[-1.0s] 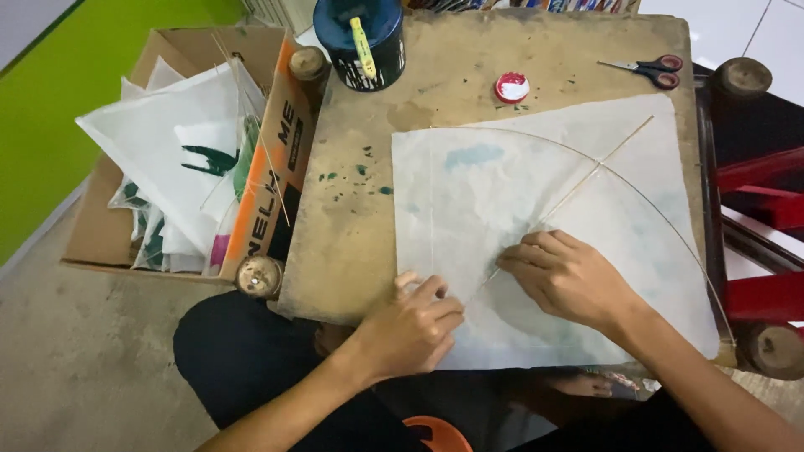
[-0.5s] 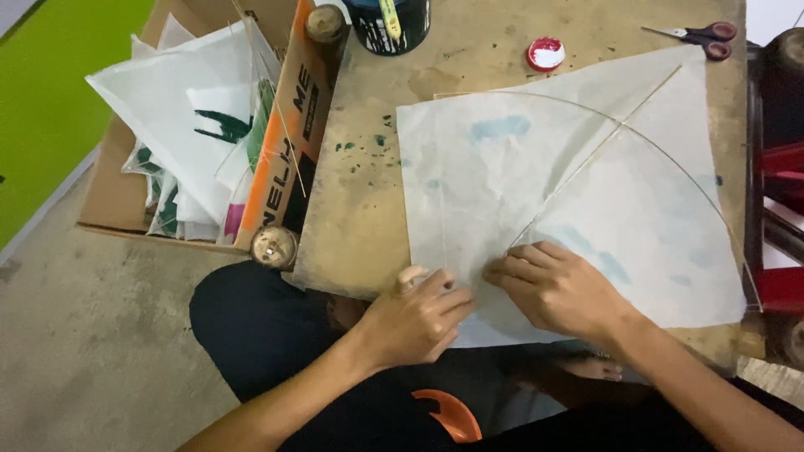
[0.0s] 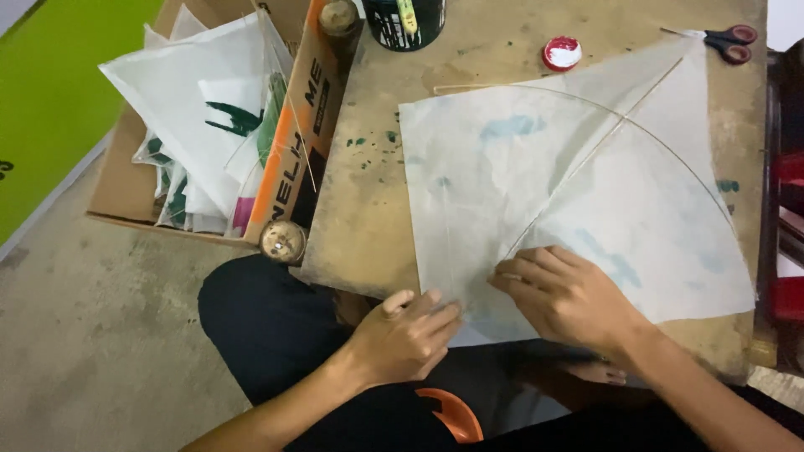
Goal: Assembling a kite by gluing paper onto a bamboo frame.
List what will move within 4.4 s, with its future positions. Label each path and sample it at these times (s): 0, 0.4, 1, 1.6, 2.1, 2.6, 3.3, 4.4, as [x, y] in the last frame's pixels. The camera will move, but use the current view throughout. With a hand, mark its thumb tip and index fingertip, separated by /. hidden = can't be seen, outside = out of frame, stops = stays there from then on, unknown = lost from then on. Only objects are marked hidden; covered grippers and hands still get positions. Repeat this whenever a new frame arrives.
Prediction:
white paper kite with bamboo frame: [572, 195] [579, 190] [576, 193] [574, 195] [571, 204] [576, 205] [553, 216] [583, 208]
left hand: [448, 333]/[457, 317] [439, 320]/[452, 306] [442, 326]/[449, 310] [446, 320]/[449, 312] [470, 276]/[486, 269] [514, 247]/[515, 242] [634, 112]/[634, 106] [744, 65]/[729, 37]
right hand: [508, 286]/[492, 279] [495, 304]/[471, 287] [475, 317]/[460, 301] [490, 305]/[467, 290] [491, 316]/[468, 307] [631, 165]/[625, 151] [708, 118]/[716, 114] [743, 64]/[740, 63]

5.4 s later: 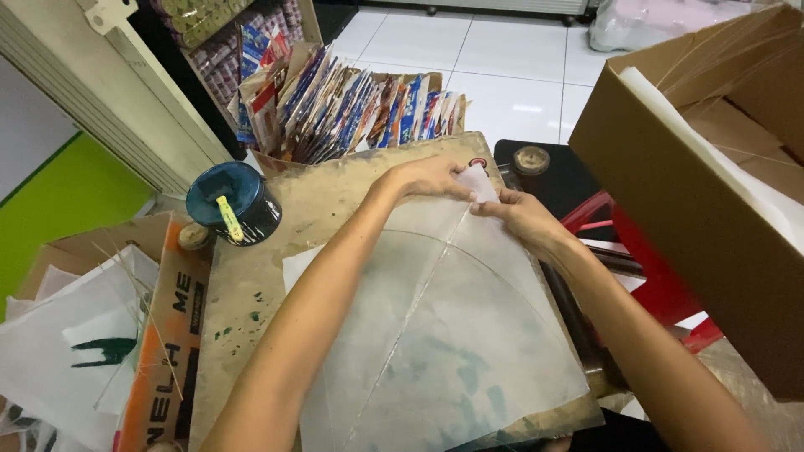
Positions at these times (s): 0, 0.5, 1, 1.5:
white paper kite with bamboo frame: [430, 324] [487, 259] [197, 437] [347, 409]
left hand: [473, 196]/[470, 180] [475, 76]/[472, 42] outside outside
right hand: [469, 211]/[472, 202] [496, 110]/[510, 100] outside/[231, 451] outside

